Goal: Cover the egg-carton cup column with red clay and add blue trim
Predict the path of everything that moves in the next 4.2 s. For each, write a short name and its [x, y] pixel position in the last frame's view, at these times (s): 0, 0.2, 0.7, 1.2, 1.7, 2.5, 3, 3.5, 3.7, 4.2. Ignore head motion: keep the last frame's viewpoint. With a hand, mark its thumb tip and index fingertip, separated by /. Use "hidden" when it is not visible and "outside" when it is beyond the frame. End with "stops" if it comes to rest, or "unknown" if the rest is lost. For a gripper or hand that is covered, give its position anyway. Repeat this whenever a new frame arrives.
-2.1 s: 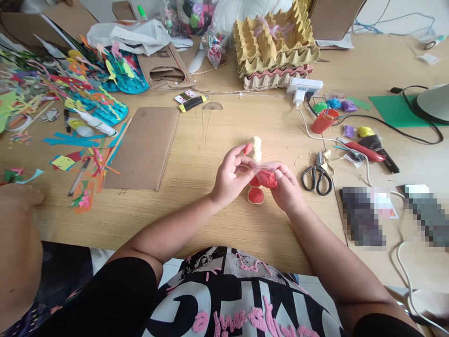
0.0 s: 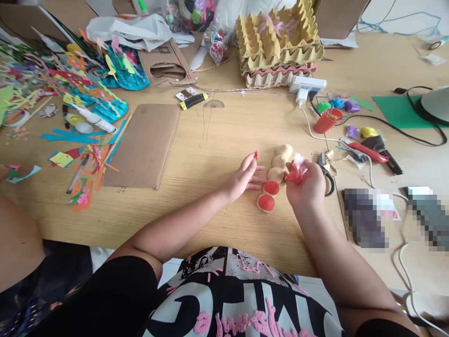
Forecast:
egg-carton cup column: [276, 175] [268, 177] [259, 177] stops
plastic bag of red clay: [295, 170] [284, 174] [283, 173] [300, 174] stops
small piece of red clay: [255, 155] [249, 152] [248, 151] [256, 160] [268, 172] [264, 174] [262, 177] [266, 182] [261, 179] [264, 176]
left hand: [256, 157]/[258, 151] [253, 154]/[250, 150] [249, 153]/[249, 148] [233, 141]/[257, 159] [241, 146]/[267, 178] [267, 176]/[264, 173] [265, 179]/[262, 181] [266, 184]/[253, 190] [264, 184]/[252, 190] [266, 179]/[268, 172]
right hand: [301, 159]/[302, 161] [289, 160]/[290, 165] [285, 156]/[290, 164] [274, 166]/[275, 152] [260, 175]/[259, 169] [264, 174]/[264, 179] [259, 178]/[265, 187] [270, 170]/[269, 194] [263, 175]/[265, 189] [269, 168]/[268, 184]

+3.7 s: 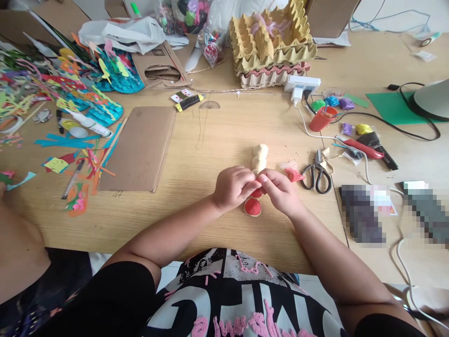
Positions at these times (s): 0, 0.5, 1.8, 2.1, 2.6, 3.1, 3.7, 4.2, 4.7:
small piece of red clay: [257, 179] [261, 176] [258, 177] [259, 172] [259, 171] [260, 172] [260, 171] [263, 172] [261, 169]
left hand: [261, 183]/[249, 190] [263, 178]/[265, 171] [264, 184]/[256, 176] [262, 174]/[261, 171] [263, 176]/[266, 165] [263, 175]/[262, 171] [262, 173]/[261, 170] stops
right hand: [258, 175]/[262, 189] [264, 167]/[265, 184] [261, 174]/[262, 185] [266, 169]/[264, 182] [262, 172]/[264, 183] [265, 168]/[268, 185] [263, 170]/[263, 183] [265, 166]/[265, 182] [264, 166]/[266, 178]

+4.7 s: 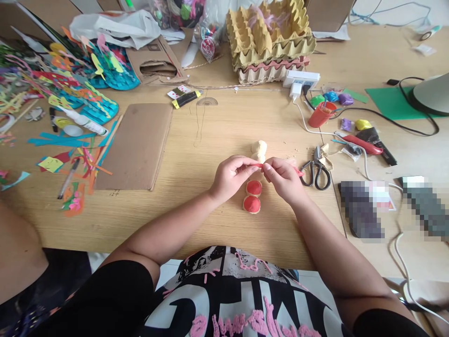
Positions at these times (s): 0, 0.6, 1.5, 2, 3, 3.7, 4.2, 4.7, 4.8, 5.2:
left hand: [259, 166]/[259, 166] [258, 168]/[252, 175] [254, 171]/[253, 171] [256, 170]/[254, 171] [258, 160]/[247, 153] [258, 161]/[250, 146] [257, 161]/[255, 147] [256, 162]/[253, 144] stops
right hand: [263, 162]/[265, 175] [261, 161]/[269, 185] [255, 173]/[267, 179] [258, 167]/[268, 171] [267, 161]/[271, 160] [260, 167]/[267, 161] [269, 159]/[270, 161] [264, 167]/[258, 170] [265, 167]/[259, 170] [268, 165]/[260, 170]

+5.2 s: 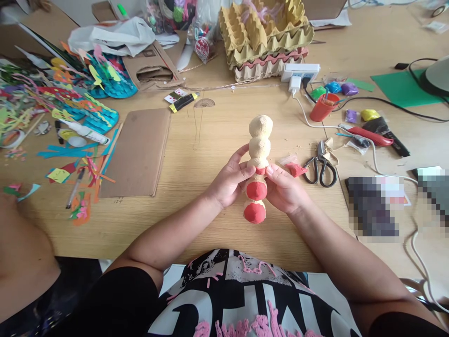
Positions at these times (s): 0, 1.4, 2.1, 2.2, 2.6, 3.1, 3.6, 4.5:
left hand: [253, 161]/[253, 143] [250, 158]/[253, 143] [254, 157]/[253, 147] [255, 159]/[252, 147] [252, 157]/[254, 145] [262, 169]/[245, 141] [259, 166]/[243, 142] [256, 161]/[249, 145]
right hand: [267, 165]/[260, 170] [266, 164]/[259, 170] [263, 164]/[259, 170] [265, 164]/[259, 170] [265, 162]/[258, 169] [260, 166]/[259, 174] [258, 169]/[256, 173] [261, 162]/[257, 170]

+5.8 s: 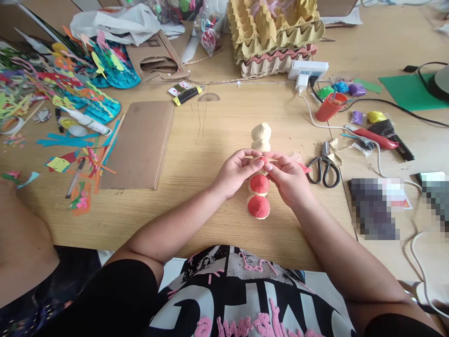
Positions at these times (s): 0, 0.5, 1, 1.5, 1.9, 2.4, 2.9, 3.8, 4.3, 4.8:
left hand: [266, 158]/[259, 157] [268, 161]/[262, 156] [270, 165]/[258, 156] [266, 161]/[262, 153] [264, 161]/[262, 152] [265, 162]/[260, 154] [266, 163]/[260, 155] [265, 169]/[260, 154] [265, 163]/[262, 153] [261, 157]/[260, 153]
right hand: [264, 162]/[262, 156] [263, 165]/[265, 155] [270, 159]/[263, 155] [271, 160]/[267, 154] [270, 161]/[266, 153] [262, 167]/[264, 156] [261, 168]/[263, 156] [263, 169]/[264, 154] [264, 168]/[266, 155] [272, 160]/[266, 155]

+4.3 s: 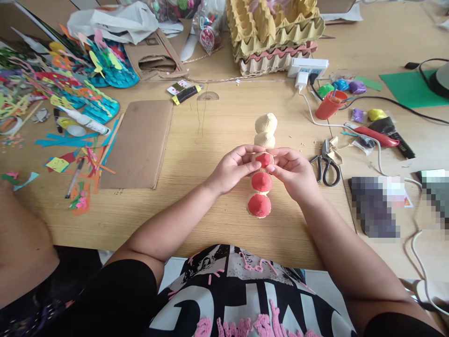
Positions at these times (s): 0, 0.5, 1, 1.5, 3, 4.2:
small piece of red clay: [264, 161] [264, 162] [263, 164] [261, 163] [263, 171] [258, 173]
left hand: [264, 162]/[262, 152] [261, 156]/[260, 152] [259, 158]/[258, 154] [256, 155]/[253, 151] [262, 161]/[255, 161] [263, 168]/[248, 164]
right hand: [263, 167]/[266, 154] [272, 158]/[266, 154] [270, 162]/[267, 154] [270, 164]/[267, 155] [269, 163]/[270, 161] [261, 167]/[264, 166]

